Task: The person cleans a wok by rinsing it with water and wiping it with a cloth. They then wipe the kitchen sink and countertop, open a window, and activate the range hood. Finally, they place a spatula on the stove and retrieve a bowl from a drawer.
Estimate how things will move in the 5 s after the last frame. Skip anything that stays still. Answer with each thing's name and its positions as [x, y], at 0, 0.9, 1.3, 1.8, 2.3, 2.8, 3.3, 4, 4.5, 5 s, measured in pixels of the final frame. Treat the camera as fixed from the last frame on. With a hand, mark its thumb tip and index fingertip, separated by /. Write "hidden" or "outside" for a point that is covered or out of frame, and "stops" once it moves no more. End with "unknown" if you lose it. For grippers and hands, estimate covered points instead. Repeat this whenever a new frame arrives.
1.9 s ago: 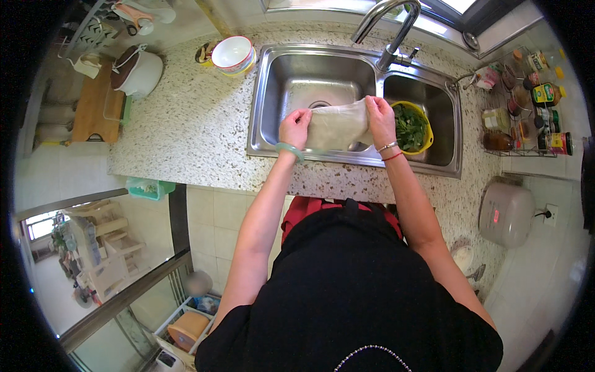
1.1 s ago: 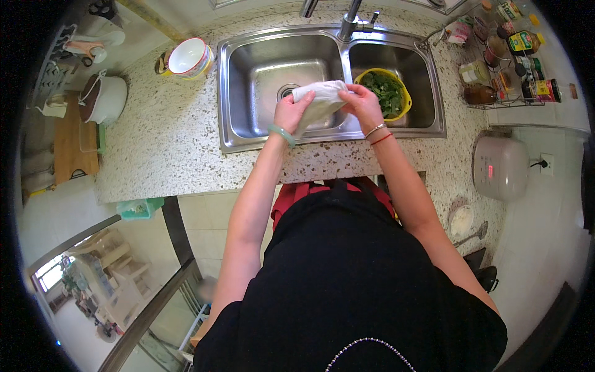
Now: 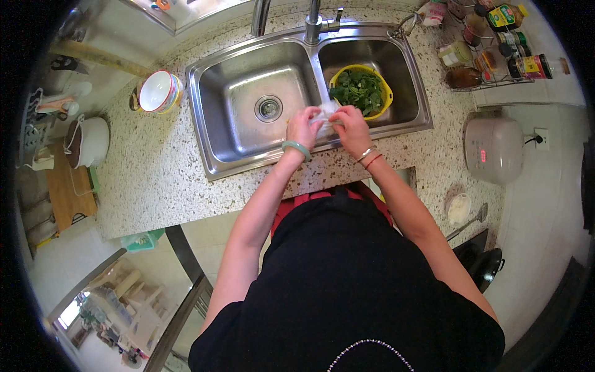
light grey dishcloth: [325, 115] [319, 81] [311, 58] [322, 98] [330, 115] [307, 130] [229, 153] [217, 142] [208, 102] [229, 70]
left hand: [323, 125]/[318, 110] [321, 90]/[316, 91] [311, 67]/[304, 67] [325, 112]/[319, 110] [329, 142]/[330, 126] [305, 156]/[305, 142] [232, 178]/[230, 164] [213, 171]/[215, 154] [206, 127]/[207, 112] [229, 77]/[229, 65]
right hand: [334, 128]/[334, 121] [324, 98]/[325, 83] [315, 72]/[317, 61] [329, 119]/[328, 103] [337, 134]/[335, 131] [312, 148]/[312, 147] [239, 177]/[234, 172] [227, 170]/[218, 157] [217, 129]/[209, 118] [233, 75]/[234, 74]

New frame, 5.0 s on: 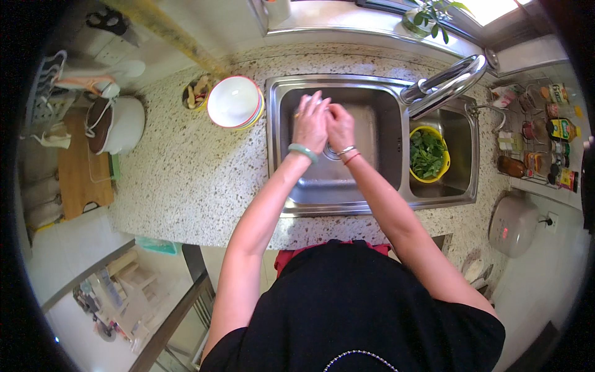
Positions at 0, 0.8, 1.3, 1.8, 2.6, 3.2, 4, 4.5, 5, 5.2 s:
light grey dishcloth: [317, 99] [365, 60] [338, 60] [411, 68] [322, 59] [285, 134] [361, 193] [427, 167] [444, 93] [439, 94]
left hand: [324, 113]/[326, 98] [360, 74]/[364, 63] [354, 76]/[354, 64] [396, 69]/[403, 62] [331, 74]/[316, 61] [318, 157]/[299, 137] [356, 198]/[353, 188] [407, 164]/[397, 149] [425, 123]/[413, 109] [411, 123]/[401, 111]
right hand: [325, 110]/[325, 107] [355, 76]/[360, 68] [349, 74]/[350, 71] [393, 73]/[401, 65] [311, 78]/[311, 64] [284, 172]/[280, 161] [373, 190]/[369, 184] [431, 166]/[430, 157] [433, 102]/[435, 93] [424, 107]/[425, 97]

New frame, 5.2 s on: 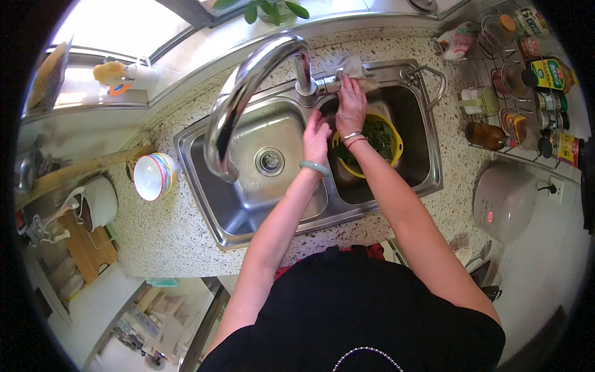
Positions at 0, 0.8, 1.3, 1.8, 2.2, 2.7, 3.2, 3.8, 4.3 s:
light grey dishcloth: [354, 73] [310, 124] [330, 186] [330, 200] [333, 194] [331, 208] stops
left hand: [326, 122]/[316, 108] [307, 134]/[288, 118] [320, 193]/[311, 178] [318, 212]/[314, 197] [328, 215]/[323, 194] [332, 208]/[321, 172] unknown
right hand: [343, 94]/[341, 81] [316, 156]/[309, 145] [338, 211]/[331, 207] [339, 222]/[330, 213] [331, 221]/[330, 203] [354, 193]/[334, 154] unknown

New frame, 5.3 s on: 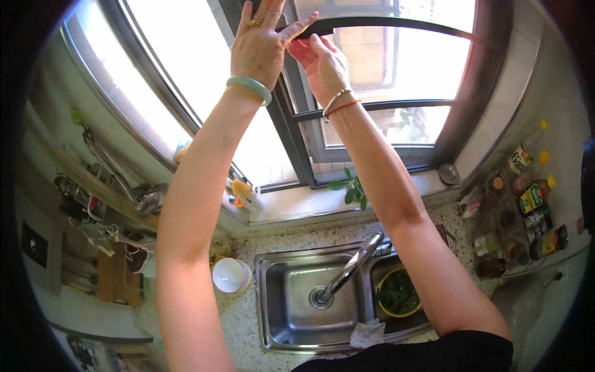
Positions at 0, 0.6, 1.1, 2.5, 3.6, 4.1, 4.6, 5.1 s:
window screen with dark pull bar: [390, 22] [398, 24] [403, 79] [403, 79] hidden hidden hidden hidden
left hand: [300, 29]/[320, 11] [294, 35]/[319, 21] [304, 94]/[336, 78] [282, 287]/[305, 263] outside unknown
right hand: [324, 33]/[316, 33] [318, 36]/[312, 25] [361, 91]/[343, 92] [399, 267]/[362, 255] unknown

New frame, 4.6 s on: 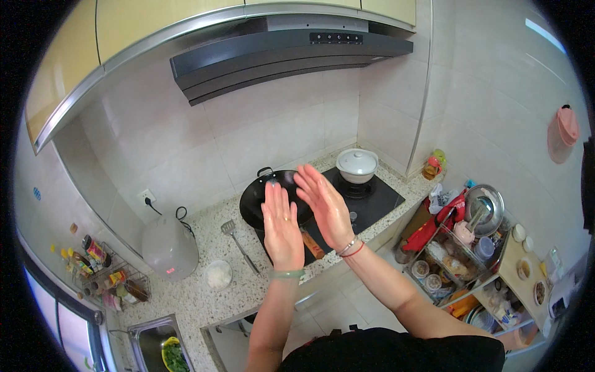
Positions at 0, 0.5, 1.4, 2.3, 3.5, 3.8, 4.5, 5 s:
left hand: [261, 206]/[270, 184] [310, 96]/[289, 68] [410, 61]/[408, 43] [375, 74]/[362, 47] [355, 85]/[353, 62] [350, 86]/[348, 63] [331, 74]/[326, 53] unknown
right hand: [324, 180]/[308, 166] [308, 93]/[309, 61] [402, 56]/[407, 40] [358, 40]/[364, 27] [358, 79]/[359, 60] [355, 79]/[355, 60] [324, 63]/[321, 41] [322, 61]/[318, 37]

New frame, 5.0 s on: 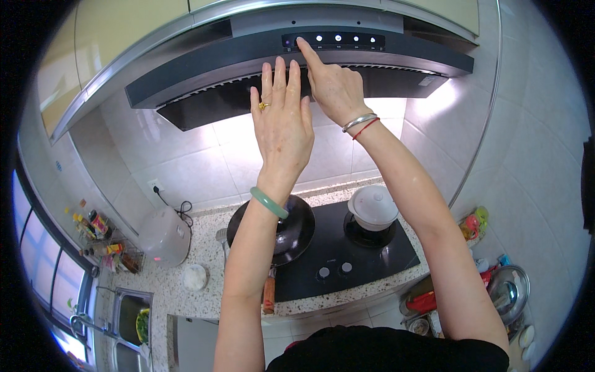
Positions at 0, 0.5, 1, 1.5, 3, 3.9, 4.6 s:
right hand: [315, 76]/[307, 40] [318, 75]/[308, 40] [326, 79]/[315, 47] [317, 75]/[310, 40] [347, 135]/[339, 109] [334, 259]/[330, 263] [326, 265]/[338, 266]

